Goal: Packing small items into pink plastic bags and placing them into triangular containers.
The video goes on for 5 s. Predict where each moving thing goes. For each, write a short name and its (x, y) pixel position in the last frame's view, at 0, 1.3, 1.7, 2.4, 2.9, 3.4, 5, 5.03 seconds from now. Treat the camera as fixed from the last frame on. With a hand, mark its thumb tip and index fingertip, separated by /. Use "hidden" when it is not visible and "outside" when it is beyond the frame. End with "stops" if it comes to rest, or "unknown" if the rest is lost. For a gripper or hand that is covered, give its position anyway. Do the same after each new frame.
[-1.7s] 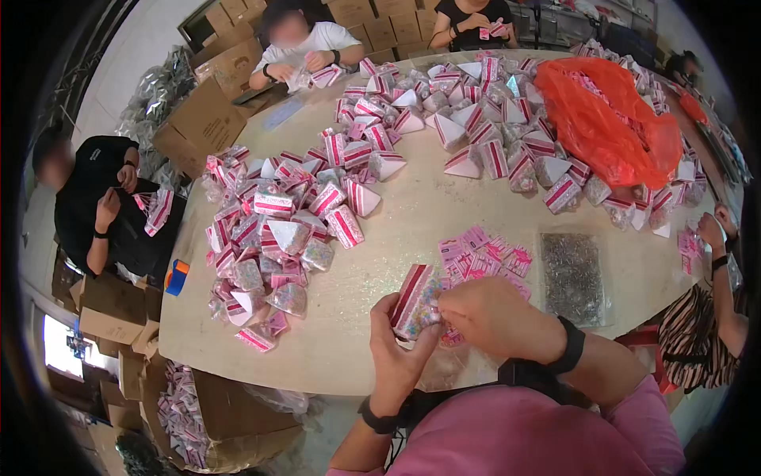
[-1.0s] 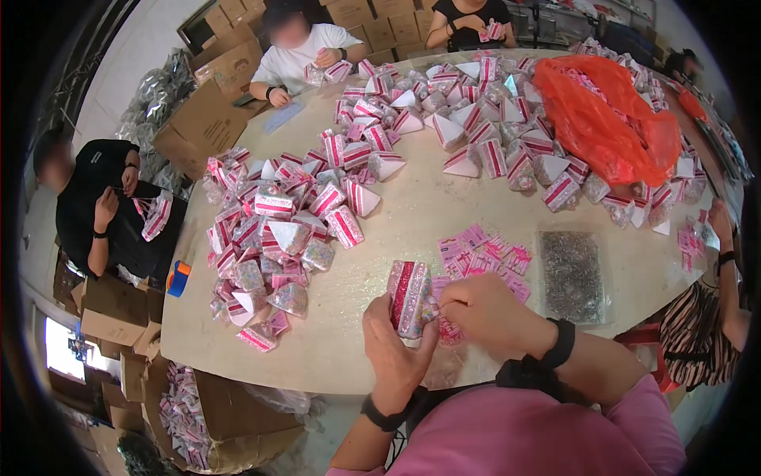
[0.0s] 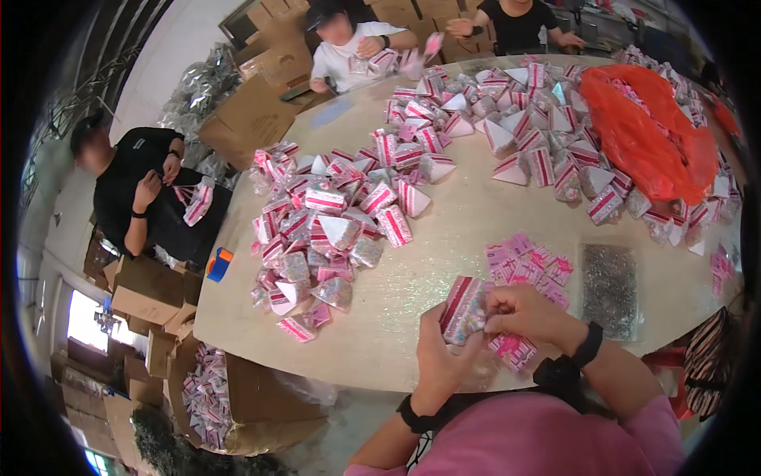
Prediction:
pink paper tag: hidden (478, 292) (478, 292) (474, 291) (473, 288) (468, 312) (508, 293) (508, 293)
left hand: (476, 333)/(445, 304) (474, 312)/(467, 297) (477, 294)/(467, 278) (466, 289)/(462, 283) (462, 279)/(463, 271) (459, 290)/(465, 290) (509, 314)/(503, 304) (510, 314)/(505, 308)
right hand: (484, 324)/(489, 322) (605, 305)/(607, 299) (626, 282)/(625, 280) (612, 290)/(612, 276) (572, 303)/(571, 297) (531, 302)/(534, 299) (520, 304)/(519, 301) (518, 305)/(517, 303)

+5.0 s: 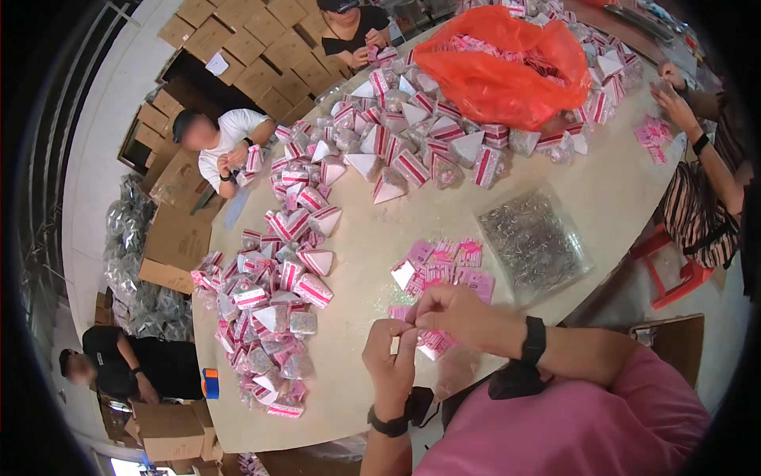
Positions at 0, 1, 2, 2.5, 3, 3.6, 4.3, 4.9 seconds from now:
wrapped pink cake-slice toy: (389, 186) (389, 186) (389, 186) (376, 204) (389, 307) (384, 339) (350, 349) (353, 351)
pink paper tag: (401, 314) (450, 352) (469, 280) (469, 279) (435, 319) hidden hidden hidden
left hand: (415, 330)/(407, 328) (424, 347)/(415, 350) (380, 208)/(367, 186) (376, 211)/(365, 186) (345, 322)/(368, 295) (396, 367)/(387, 322) (380, 356)/(338, 336) (385, 354)/(330, 339)
right hand: (417, 319)/(417, 316) (423, 345)/(431, 348) (464, 302)/(457, 302) (474, 288)/(469, 289) (433, 321)/(425, 321) (404, 334)/(394, 332) (380, 368)/(376, 362) (387, 361)/(383, 355)

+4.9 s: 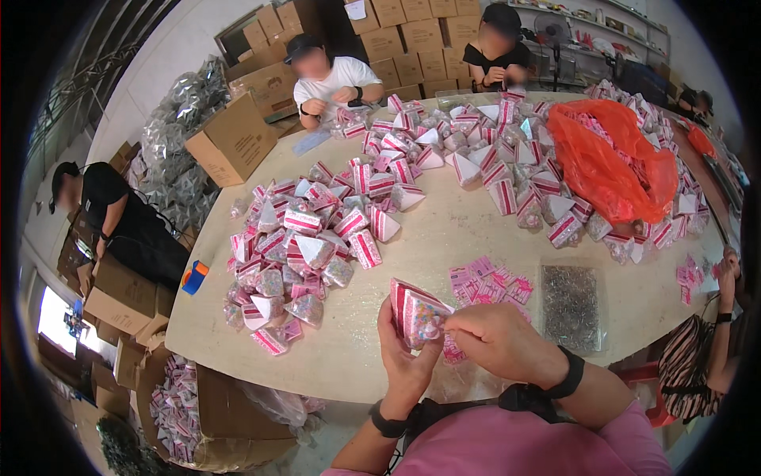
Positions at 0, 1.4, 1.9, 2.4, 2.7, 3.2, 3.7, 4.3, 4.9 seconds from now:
wrapped pink cake-slice toy: (419, 314) (342, 280) hidden hidden hidden hidden hidden hidden hidden
pink paper tag: (440, 313) (440, 313) (440, 313) (433, 311) (428, 298) (439, 307) (442, 315) (445, 318) (455, 319)
left hand: (441, 331)/(396, 294) (343, 299)/(339, 285) (421, 329)/(426, 306) (425, 321)/(425, 304) (429, 307)/(426, 290) (425, 299)/(443, 298) (431, 308)/(444, 307) (435, 312)/(445, 312) (449, 317)/(456, 310)
right hand: (456, 335)/(451, 329) (454, 321)/(452, 311) (567, 317)/(566, 309) (572, 314)/(573, 312) (566, 319)/(567, 315) (572, 307)/(577, 306) (569, 301)/(572, 303) (568, 304)/(565, 301) (573, 302)/(571, 298)

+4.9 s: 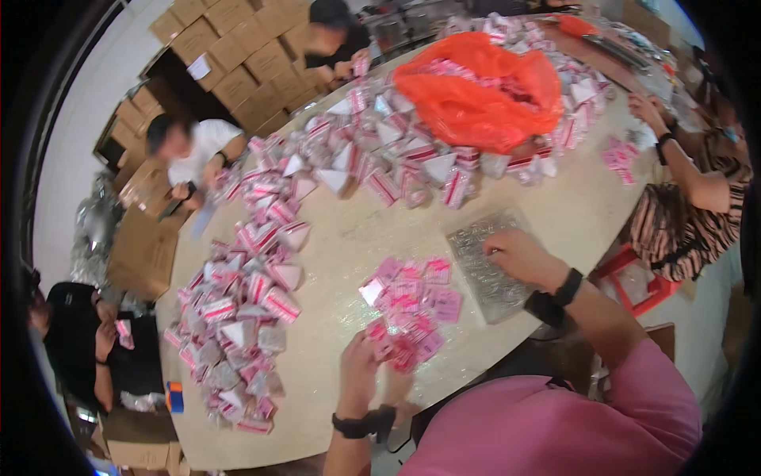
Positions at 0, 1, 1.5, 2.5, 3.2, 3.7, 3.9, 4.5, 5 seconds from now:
wrapped pink cake-slice toy: (415, 190) (415, 190) (415, 190) (415, 190) (415, 190) (415, 190) (416, 185) (356, 241) (312, 323)
pink paper tag: (379, 338) (399, 343) (419, 356) (410, 368) (436, 324) (451, 296) (449, 296) (443, 295) hidden
left hand: (373, 340)/(380, 327) (409, 356)/(395, 334) (378, 337)/(375, 344) (387, 351)/(385, 352) (392, 335)/(394, 344) (406, 207)/(399, 182) (413, 193)/(410, 166) (342, 247)/(357, 243) (315, 351)/(309, 324)
right hand: (495, 257)/(490, 255) (397, 302)/(399, 301) (388, 326)/(385, 325) (389, 355)/(389, 353) (407, 345)/(408, 338) (465, 311)/(459, 310) (477, 302)/(472, 303) (463, 296)/(456, 296) (351, 350)/(339, 340)

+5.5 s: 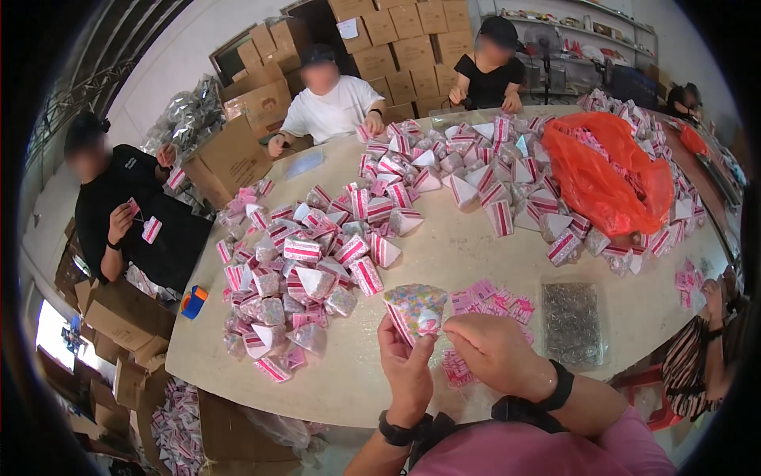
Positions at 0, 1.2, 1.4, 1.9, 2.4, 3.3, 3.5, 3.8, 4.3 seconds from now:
wrapped pink cake-slice toy: (415, 313) (421, 316) (423, 318) (428, 325) (329, 304) hidden hidden hidden hidden
left hand: (428, 333)/(401, 308) (445, 337)/(397, 309) (446, 338)/(397, 311) (442, 341)/(401, 316) (327, 305)/(335, 300) (458, 368)/(460, 357) (462, 366)/(464, 357) (470, 343)/(472, 337) (464, 329)/(467, 323)
right hand: (453, 337)/(451, 331) (467, 328)/(462, 326) (464, 329)/(462, 328) (451, 327)/(451, 305) (455, 357)/(451, 357) (569, 341)/(571, 334) (570, 338)/(571, 335) (583, 321)/(585, 318) (591, 312)/(592, 307)

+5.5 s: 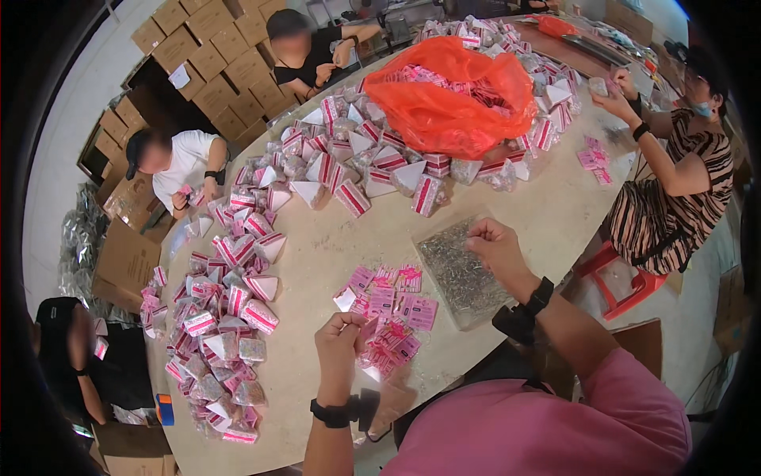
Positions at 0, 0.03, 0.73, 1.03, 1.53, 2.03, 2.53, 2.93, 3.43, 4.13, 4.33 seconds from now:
small metal safety pins: (467, 240) (467, 240) (472, 250) (449, 255) (404, 273) (453, 244) (453, 257) (449, 262) (451, 256) (494, 231) (487, 242)
left hand: (357, 325)/(363, 322) (357, 326)/(363, 322) (370, 329)/(378, 319) (385, 327)/(390, 319) (394, 305)/(398, 297) (441, 270)/(446, 266) (448, 262)/(451, 266) (449, 267)/(449, 272) (456, 270)/(451, 275) (443, 268)/(446, 263) (420, 266)/(422, 258)
right hand: (469, 242)/(471, 238) (470, 242)/(472, 238) (473, 248)/(475, 244) (450, 255)/(453, 250) (407, 269)/(409, 264) (457, 237)/(460, 235) (462, 253)/(463, 248) (458, 265)/(457, 258) (464, 254)/(463, 252) (501, 229)/(495, 228) (496, 246)/(488, 242)

